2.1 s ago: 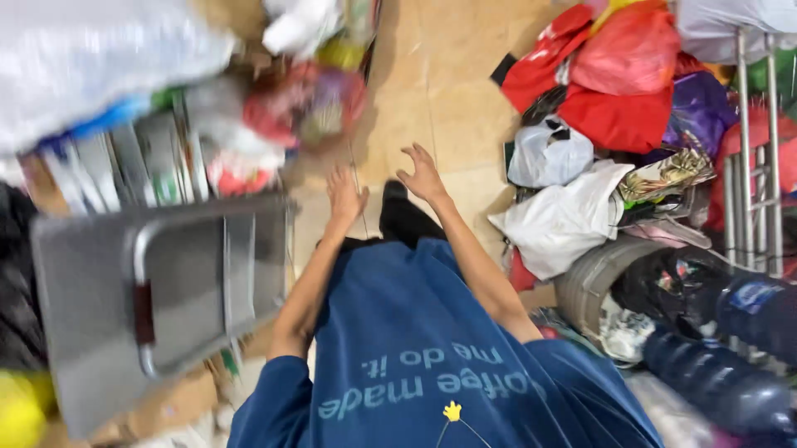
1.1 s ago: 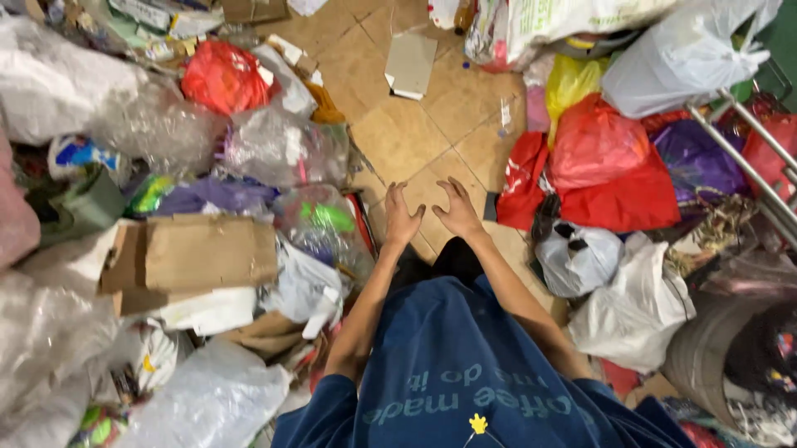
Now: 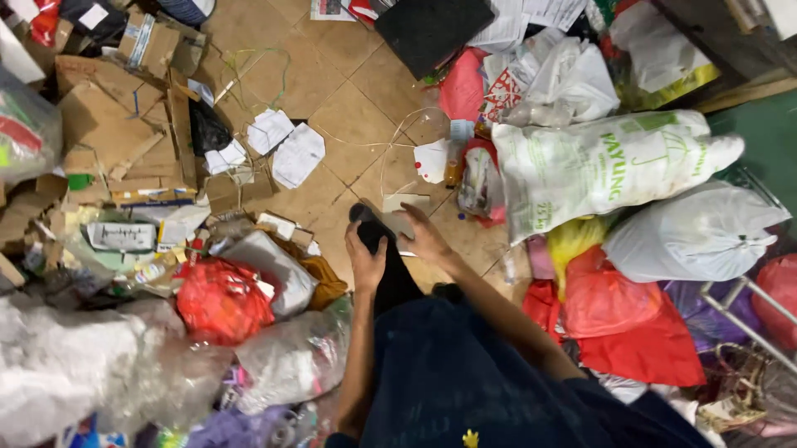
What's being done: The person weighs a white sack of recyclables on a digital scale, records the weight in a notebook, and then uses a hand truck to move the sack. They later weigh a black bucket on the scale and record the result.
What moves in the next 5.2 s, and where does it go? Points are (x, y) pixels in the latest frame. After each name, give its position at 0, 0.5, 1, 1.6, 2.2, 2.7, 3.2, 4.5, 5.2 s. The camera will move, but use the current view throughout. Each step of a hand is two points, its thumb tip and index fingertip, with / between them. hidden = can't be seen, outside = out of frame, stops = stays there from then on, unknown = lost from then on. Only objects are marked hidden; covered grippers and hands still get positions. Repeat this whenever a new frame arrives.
left hand: (385, 239)/(357, 221) (304, 79)/(280, 53) outside outside outside outside outside outside outside
right hand: (398, 235)/(395, 212) (322, 92)/(321, 65) outside outside outside outside outside outside outside

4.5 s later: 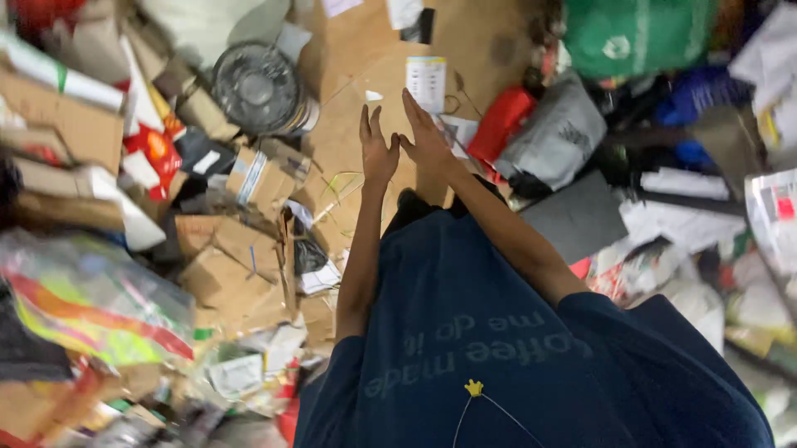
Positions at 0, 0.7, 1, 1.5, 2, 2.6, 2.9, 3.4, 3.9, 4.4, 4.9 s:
black paint bucket with lid: (263, 90) (263, 90) (263, 90) (277, 96) (291, 95) (259, 72) (252, 61) (258, 48) (300, 55) (470, 158) (593, 293)
left hand: (398, 139)/(377, 111) (267, 114)/(248, 104) (251, 115)/(234, 112) (277, 152)/(288, 156) (304, 133)/(304, 139) (287, 109)/(284, 114) (272, 101)/(269, 103) (273, 89)/(271, 95) (302, 81)/(297, 80) (442, 149)/(443, 143) (567, 257)/(561, 245)
right hand: (400, 141)/(409, 92) (285, 78)/(270, 54) (300, 67)/(303, 60) (299, 48)/(302, 63) (324, 59)/(331, 77) (289, 97)/(288, 100) (285, 79)/(288, 73) (282, 64)/(287, 57) (323, 77)/(330, 72) (463, 175)/(470, 177) (576, 287)/(579, 288)

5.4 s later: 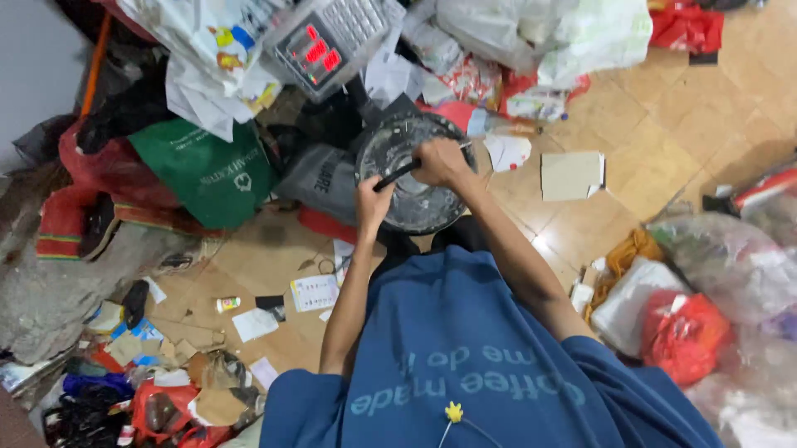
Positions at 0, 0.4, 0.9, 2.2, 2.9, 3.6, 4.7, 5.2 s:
black paint bucket with lid: (415, 172) (413, 142) (416, 114) (392, 128) stops
left hand: (394, 178)/(387, 186) (381, 142)/(372, 139) (397, 136)/(373, 118) (378, 182)/(361, 190) (322, 87)/(279, 84) (326, 82)/(283, 83) (324, 86)/(276, 96) (325, 87)/(277, 98)
right hand: (419, 168)/(421, 163) (403, 136)/(407, 126) (407, 113)/(397, 92) (400, 81)/(392, 67) (358, 61)/(341, 9) (359, 76)/(342, 42) (363, 80)/(348, 21) (350, 52)/outside

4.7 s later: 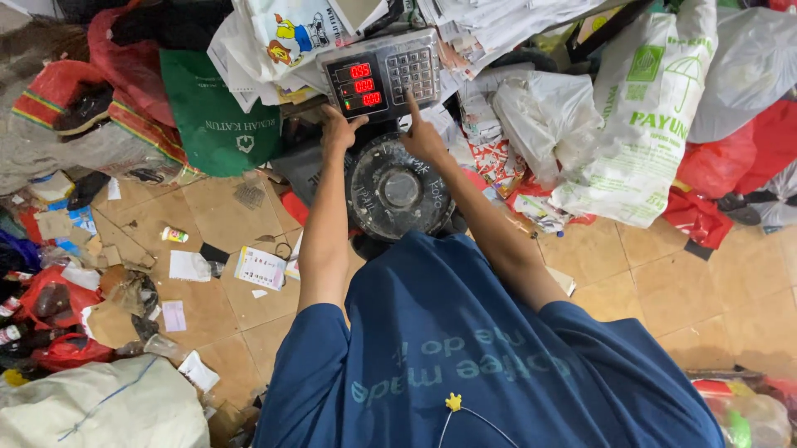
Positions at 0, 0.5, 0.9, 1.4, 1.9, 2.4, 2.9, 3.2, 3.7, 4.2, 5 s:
small notebook: (357, 11) (357, 11) (357, 11) (357, 11) (357, 11) (357, 11) (357, 11) (357, 11) (357, 11) (366, 20) (358, 121)
left hand: (368, 118)/(321, 103) (368, 120)/(320, 106) (367, 122)/(320, 108) (368, 121)/(321, 106) (367, 120)/(319, 110) (367, 122)/(320, 112) (365, 124)/(319, 115) (364, 126)/(319, 117) (346, 132)/(320, 123) (354, 7)/(325, 2) (367, 146)/(359, 138)
right hand: (401, 136)/(414, 85) (402, 111)/(430, 60) (402, 123)/(407, 71) (407, 178)/(411, 140) (409, 210)/(406, 185) (409, 205)/(408, 186) (401, 146)/(410, 97) (399, 133)/(412, 84) (398, 161)/(392, 130) (376, 10)/outside (376, 141)/(380, 107)

